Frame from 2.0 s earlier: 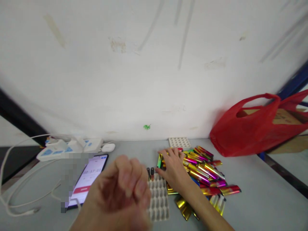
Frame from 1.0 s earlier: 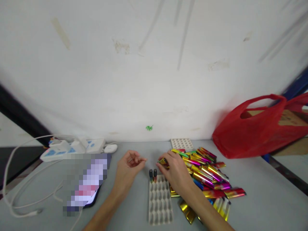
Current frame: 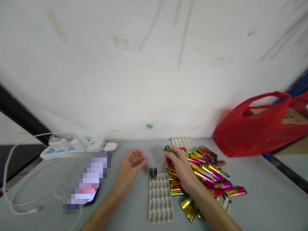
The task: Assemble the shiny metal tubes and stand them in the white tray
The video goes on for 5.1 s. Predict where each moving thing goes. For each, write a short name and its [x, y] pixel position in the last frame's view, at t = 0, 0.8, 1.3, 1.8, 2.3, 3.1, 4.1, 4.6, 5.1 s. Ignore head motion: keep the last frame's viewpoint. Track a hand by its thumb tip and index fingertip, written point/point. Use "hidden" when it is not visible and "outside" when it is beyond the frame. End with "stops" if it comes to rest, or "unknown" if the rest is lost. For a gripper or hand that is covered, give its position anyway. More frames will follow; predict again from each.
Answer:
green and gold metal tube: [168, 152] [168, 152] [168, 152] [168, 152] [171, 158] [170, 160] [170, 160] [169, 158] [168, 157]
left hand: [149, 160]/[143, 154] [149, 159]/[143, 152] [148, 159]/[142, 152] [150, 161]/[143, 154] [157, 177]/[157, 158] [158, 184]/[157, 176] stops
right hand: [164, 152]/[162, 151] [164, 152]/[163, 152] [164, 152]/[164, 152] [162, 150]/[162, 153] [170, 145]/[171, 165] [167, 150]/[171, 167] [167, 149]/[170, 167] unknown

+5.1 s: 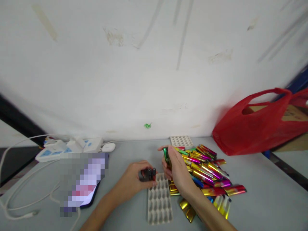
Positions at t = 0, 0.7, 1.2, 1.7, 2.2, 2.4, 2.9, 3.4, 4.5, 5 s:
green and gold metal tube: [167, 157] [157, 169] [157, 174] stops
right hand: [167, 145]/[160, 152] [153, 163]/[156, 163] [155, 163]/[157, 169] [172, 151]/[171, 150] [175, 153]/[176, 151] [174, 154]/[175, 151] [170, 154]/[169, 152] [169, 146]/[171, 148] [169, 144]/[164, 154] [167, 146]/[173, 163]

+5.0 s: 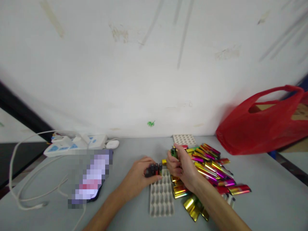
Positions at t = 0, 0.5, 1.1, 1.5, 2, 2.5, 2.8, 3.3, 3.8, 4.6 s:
green and gold metal tube: [174, 154] [174, 155] [173, 156] [173, 156] [173, 156] [170, 160] [167, 165] [165, 167] stops
right hand: [170, 144]/[176, 161] [169, 148]/[175, 162] [168, 146]/[173, 163] [169, 148]/[174, 163] [168, 145]/[171, 161] [172, 148]/[165, 159] [169, 154]/[164, 162] [165, 161]/[163, 162] [161, 158]/[153, 162] [166, 158]/[155, 162]

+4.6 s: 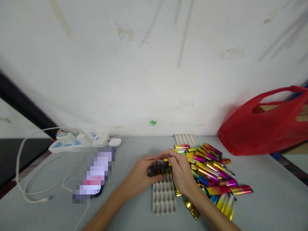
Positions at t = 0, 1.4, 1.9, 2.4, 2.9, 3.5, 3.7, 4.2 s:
gold and silver metal tube: hidden [174, 149] [177, 140] [176, 138] [177, 149] [179, 150] stops
right hand: [169, 157]/[157, 160] [169, 147]/[170, 146] [181, 138]/[182, 140] [174, 143]/[175, 139] [174, 143]/[169, 145] [178, 140]/[180, 158] [178, 138]/[179, 159] [175, 141]/[179, 160]

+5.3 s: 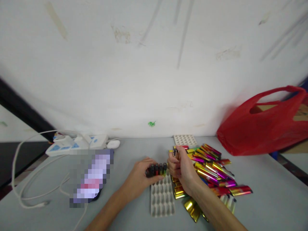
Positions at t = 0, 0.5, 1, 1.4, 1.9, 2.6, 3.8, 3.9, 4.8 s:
gold and silver metal tube: [175, 153] [175, 153] [175, 160] [171, 165] [170, 168] stops
right hand: [173, 145]/[177, 162] [173, 144]/[176, 162] [174, 146]/[173, 155] [173, 152]/[171, 160] [172, 157]/[170, 163] [174, 152]/[171, 152] [174, 154]/[175, 152] [174, 155]/[174, 152] [170, 154]/[170, 153]

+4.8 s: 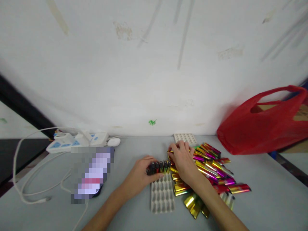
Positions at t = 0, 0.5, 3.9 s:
gold metal tube: [170, 152] [176, 147] hidden
left hand: [165, 175]/[159, 172] [164, 177]/[163, 162] [141, 153]/[147, 146]
right hand: [170, 152]/[170, 152] [177, 141]/[175, 142] unknown

